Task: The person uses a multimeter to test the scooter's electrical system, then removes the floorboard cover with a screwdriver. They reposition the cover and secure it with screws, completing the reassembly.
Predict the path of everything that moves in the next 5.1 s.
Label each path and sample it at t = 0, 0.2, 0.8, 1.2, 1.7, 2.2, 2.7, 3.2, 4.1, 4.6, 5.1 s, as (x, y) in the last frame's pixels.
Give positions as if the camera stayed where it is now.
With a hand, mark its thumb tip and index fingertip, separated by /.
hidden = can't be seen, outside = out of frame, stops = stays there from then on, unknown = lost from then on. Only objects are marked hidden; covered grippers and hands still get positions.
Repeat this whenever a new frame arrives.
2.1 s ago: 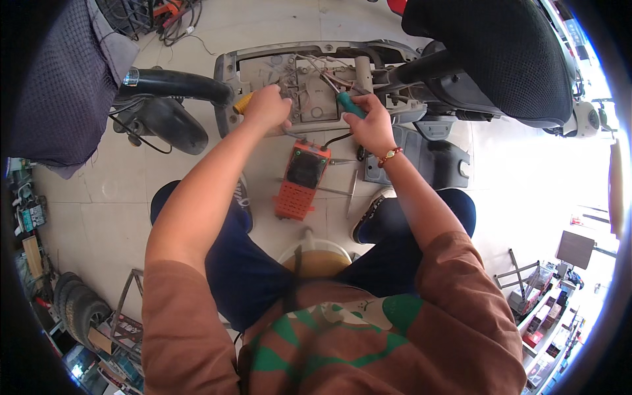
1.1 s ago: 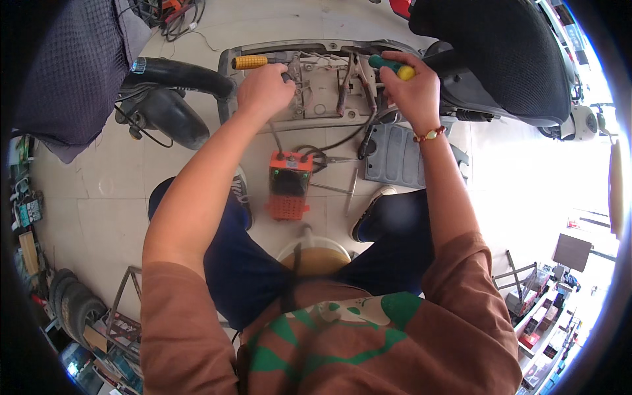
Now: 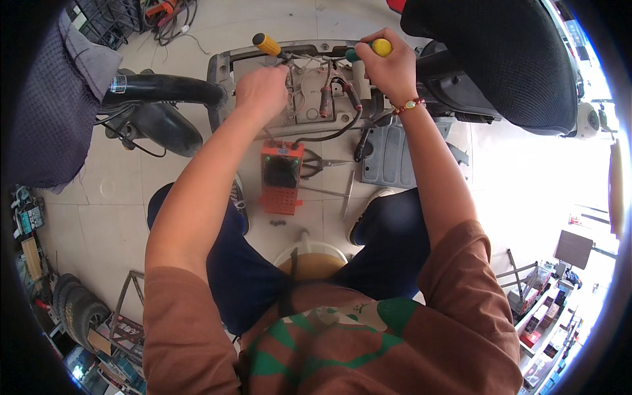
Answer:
yellow-handled screwdriver: (269, 45) (270, 46) (270, 46) (269, 45) (269, 45) (277, 47) (277, 46) (280, 45) (301, 50) (294, 47) (299, 50)
green screwdriver with yellow cap: (362, 52) (362, 52) (361, 54) (360, 54) (357, 54) (355, 56) (350, 59) (351, 47) (335, 49) hidden hidden
black-handled alligator clamp: (289, 77) (290, 78) (290, 78) (290, 78) (289, 78) hidden hidden hidden (287, 67) (284, 65) (291, 64)
left hand: (281, 88)/(283, 72) (282, 88)/(284, 72) (281, 88)/(284, 72) (281, 88)/(284, 71) (280, 88)/(283, 71) (281, 88)/(285, 74) (281, 89)/(284, 75) (280, 87)/(284, 73) (302, 82)/(290, 88) (290, 87)/(291, 84) (293, 82)/(294, 80)
right hand: (360, 46)/(366, 42) (359, 45)/(365, 42) (358, 46)/(364, 44) (357, 45)/(362, 44) (353, 47)/(359, 44) (350, 49)/(357, 45) (347, 55)/(354, 49) (342, 38)/(356, 38) (319, 33)/(303, 27) (300, 44)/(307, 44) (303, 43)/(310, 39)

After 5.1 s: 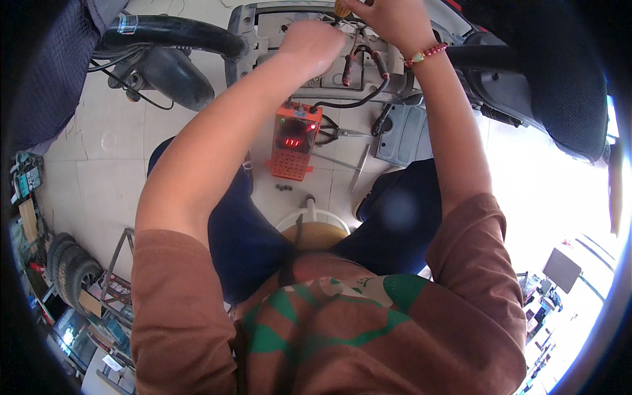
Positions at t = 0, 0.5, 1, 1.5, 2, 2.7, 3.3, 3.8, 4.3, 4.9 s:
orange battery tester: (294, 142) (294, 142) (294, 142) (294, 142) (294, 142) (294, 142) (294, 142) (294, 142) (294, 141) (294, 156)
yellow-handled screwdriver: (342, 9) (346, 10) (347, 10) (351, 8) (352, 7) (352, 9) stops
black-handled alligator clamp: (325, 24) (322, 26) (320, 32) (322, 29) (322, 27) (325, 34) (324, 37) (353, 31) stops
left hand: (325, 43)/(325, 41) (324, 52)/(331, 40) (322, 62)/(325, 42) (321, 53)/(312, 44) (322, 49)/(316, 35) (328, 59)/(323, 36) (325, 66)/(319, 40) (255, 53)/(253, 65) (282, 128)/(285, 108) (280, 145)/(283, 116)
right hand: (347, 3)/(355, 1) (351, 6)/outside (350, 5)/outside (356, 5)/outside (358, 6)/outside (362, 2)/outside stops

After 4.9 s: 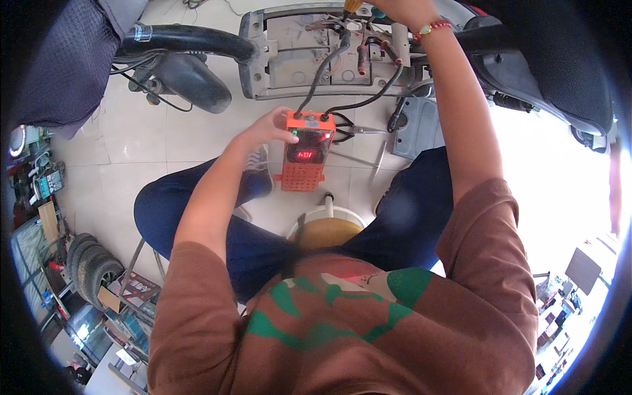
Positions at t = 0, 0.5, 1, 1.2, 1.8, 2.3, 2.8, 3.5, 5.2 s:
orange battery tester: (306, 151) (293, 183) (314, 199) (319, 190) (327, 190) (322, 193) (303, 200) (296, 200) (287, 199)
yellow-handled screwdriver: (353, 6) (353, 7) (353, 4) (353, 2) outside outside outside outside (338, 2)
green screwdriver with yellow cap: hidden (380, 9) (379, 7) (379, 7) (378, 5) (375, 2) outside stops
left hand: (295, 142)/(297, 115) (283, 149)/(288, 122) (294, 144)/(296, 113) (301, 135)/(313, 113) (314, 111)/(331, 118) (318, 114)/(352, 119) (282, 117)/(326, 121) (270, 116)/(311, 118) (257, 116)/(295, 116)

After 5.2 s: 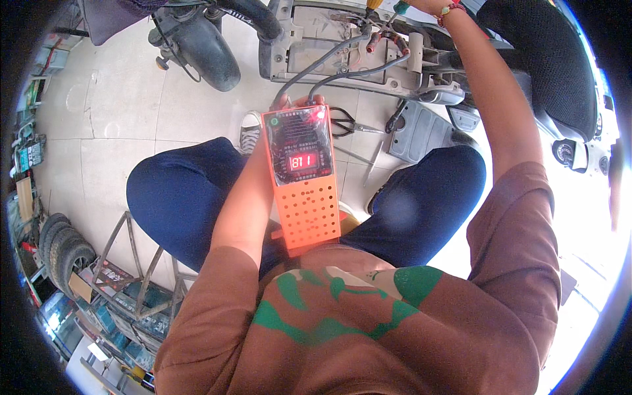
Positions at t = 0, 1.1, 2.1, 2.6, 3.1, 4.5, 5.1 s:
yellow-handled screwdriver: (373, 4) (371, 8) (371, 8) (371, 8) (371, 7) (370, 2) outside
green screwdriver with yellow cap: (401, 7) (399, 8) (399, 9) (400, 9) (399, 9) (394, 11) (438, 48)
red-handled alligator clamp: (386, 40) (386, 40) (386, 40) (386, 40) (386, 40) (386, 40) (403, 49)
left hand: (281, 92)/(320, 98) (283, 95)/(313, 98) (285, 95)/(313, 100) (285, 95)/(313, 101) (283, 94)/(312, 101) (254, 93)/(311, 98) (291, 125)/(314, 112)
right hand: outside outside outside outside outside (374, 0)/outside (400, 3)/outside

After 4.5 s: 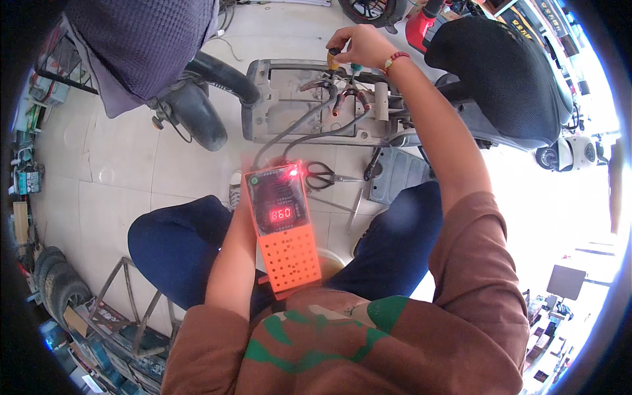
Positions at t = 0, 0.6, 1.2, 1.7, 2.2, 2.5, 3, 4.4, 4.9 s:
orange battery tester: (283, 229) (292, 228) (311, 201) (320, 205) (315, 200) (318, 198) (308, 197) stops
yellow-handled screwdriver: (334, 60) (346, 53) (416, 127) (412, 150) (425, 141) (424, 135) (423, 132) (410, 120) (413, 119)
green screwdriver with yellow cap: (355, 66) (395, 95) (440, 137) (436, 158) (446, 154) (444, 148) (441, 142) (412, 110) (414, 109)
black-handled alligator clamp: (324, 87) (338, 80) (401, 159) (394, 166) (396, 146) (395, 140) (397, 133) (396, 138) (396, 141)
red-handled alligator clamp: (350, 99) (372, 99) (419, 171) (424, 187) (424, 168) (423, 156) (422, 137) (402, 137) (404, 138)
left hand: (238, 154)/(288, 157) (268, 184)/(289, 170) (311, 214)/(316, 181) (314, 213)/(327, 192) (316, 193)/(330, 179) (324, 184)/(336, 173) (357, 105)/(360, 100) (379, 86)/(387, 89) (377, 81)/(388, 89)
right hand: (337, 58)/(330, 46) (358, 59)/(355, 43) (419, 135)/(418, 113) (414, 161)/(413, 140) (422, 150)/(428, 132) (420, 144)/(429, 127) (417, 148)/(430, 131) (402, 144)/(413, 115) (408, 133)/(416, 115)

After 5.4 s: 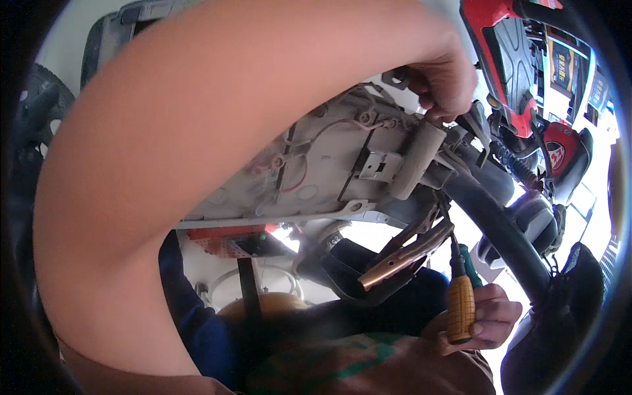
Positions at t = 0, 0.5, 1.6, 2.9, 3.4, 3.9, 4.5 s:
yellow-handled screwdriver: (460, 304) (463, 299) (437, 331) (437, 359) (407, 369) (366, 384) (360, 372)
green screwdriver with yellow cap: (471, 272) (470, 267) (465, 302) (460, 342) (440, 359) (409, 360) (410, 352)
black-handled alligator clamp: (410, 256) (409, 253) (409, 275) (417, 322) (410, 307) (371, 332) (370, 318)
red-handled alligator clamp: (415, 227) (403, 231) hidden (424, 335) (447, 343) (409, 358) (421, 347)
left hand: (430, 114)/(435, 118) (437, 110)/(442, 118) (397, 100)/(408, 103) (306, 272)/(315, 233) (409, 330)/(366, 313) (371, 354)/(352, 326) (364, 332)/(362, 311)
right hand: (432, 339)/(464, 331) (439, 335)/(470, 326) (422, 356)/(435, 359) (407, 379)/(434, 387) (396, 382)/(399, 388) (360, 383)/outside (363, 366)/(363, 377)

